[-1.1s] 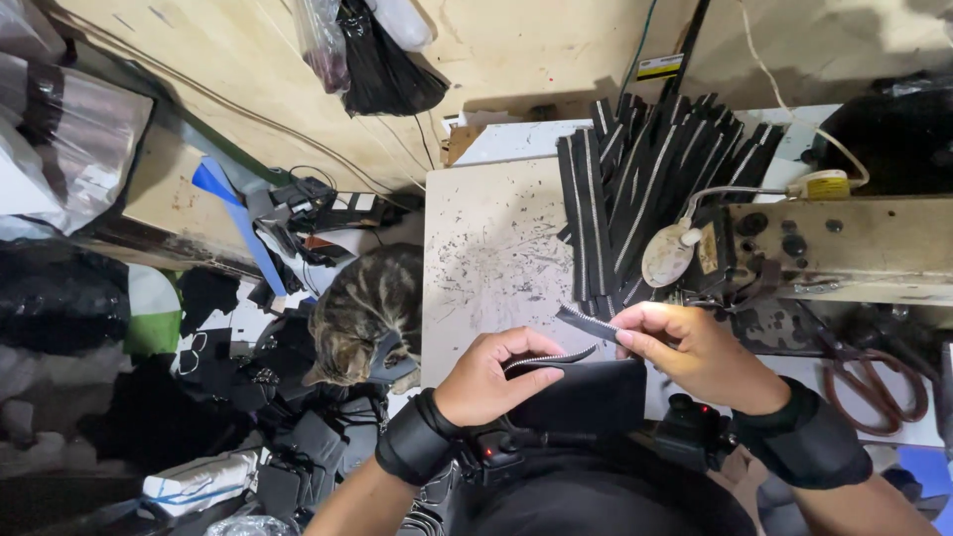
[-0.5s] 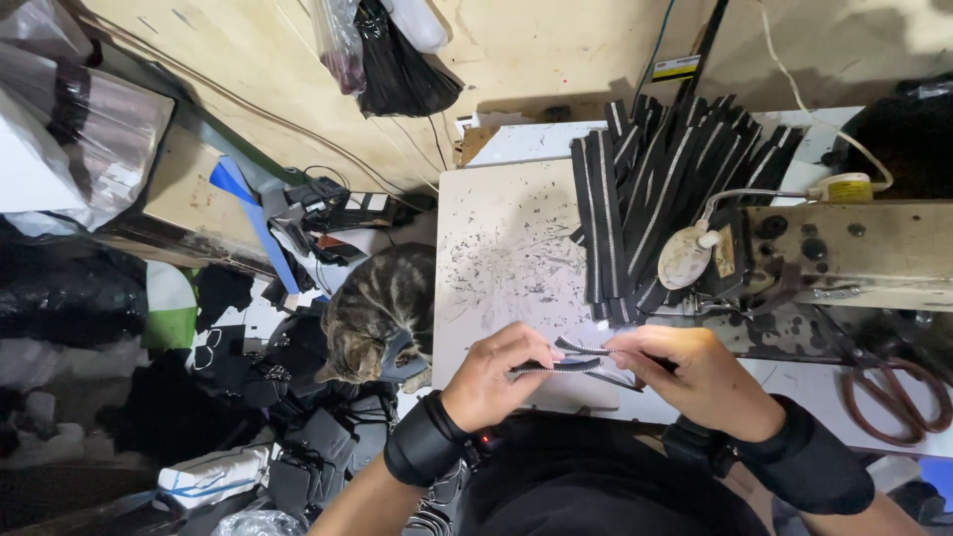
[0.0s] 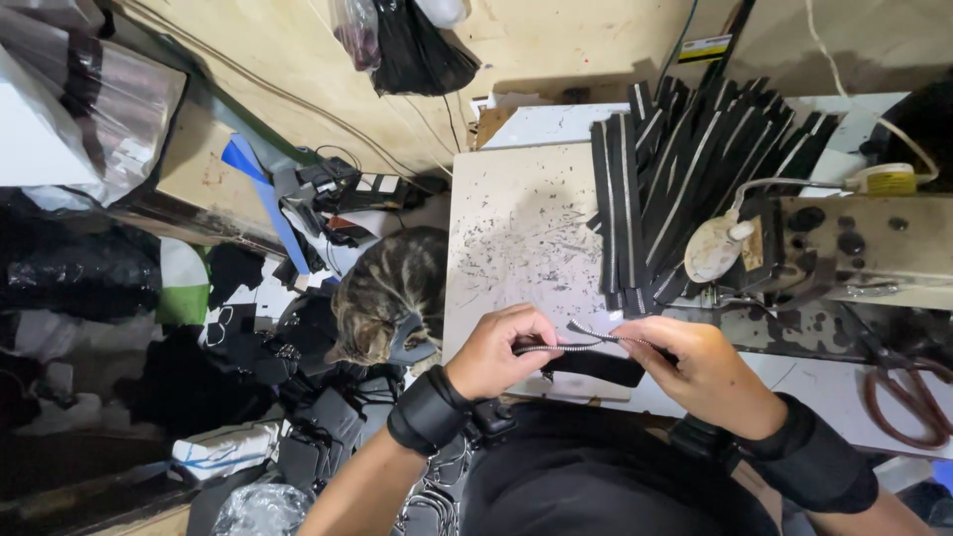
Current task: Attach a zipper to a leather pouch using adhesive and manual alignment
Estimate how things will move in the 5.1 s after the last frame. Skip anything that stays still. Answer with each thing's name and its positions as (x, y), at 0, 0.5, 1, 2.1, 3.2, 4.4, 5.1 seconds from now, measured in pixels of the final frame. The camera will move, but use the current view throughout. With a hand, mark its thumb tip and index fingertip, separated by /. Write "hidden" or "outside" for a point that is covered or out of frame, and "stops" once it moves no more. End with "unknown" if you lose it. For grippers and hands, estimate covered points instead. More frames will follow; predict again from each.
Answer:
black leather pouch with zipper: (584, 362) (583, 368) (583, 337) (587, 340) (586, 360) (609, 393) (617, 395)
left hand: (559, 355)/(555, 343) (558, 351)/(559, 335) (567, 320)/(565, 311) (562, 327)/(570, 320) (575, 327)/(579, 315) (595, 353)/(613, 350) (599, 359)/(601, 342)
right hand: (627, 338)/(612, 339) (615, 340)/(601, 342) (622, 321)/(609, 318) (628, 330)/(612, 326) (623, 319)/(618, 324) (619, 331)/(618, 345) (622, 335)/(629, 351)

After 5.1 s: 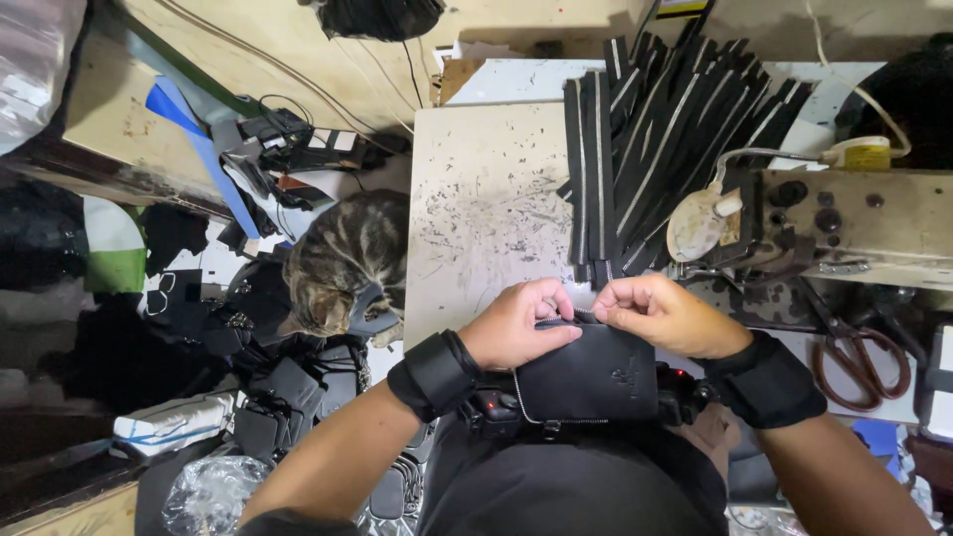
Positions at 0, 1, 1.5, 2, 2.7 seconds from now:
left hand: (569, 335)/(572, 317) (587, 332)/(599, 316) (589, 329)/(603, 319) (594, 330)/(603, 320) (580, 331)/(590, 323)
right hand: (594, 311)/(600, 327) (604, 311)/(614, 327) (605, 309)/(615, 326) (608, 310)/(623, 326) (636, 301)/(651, 320)

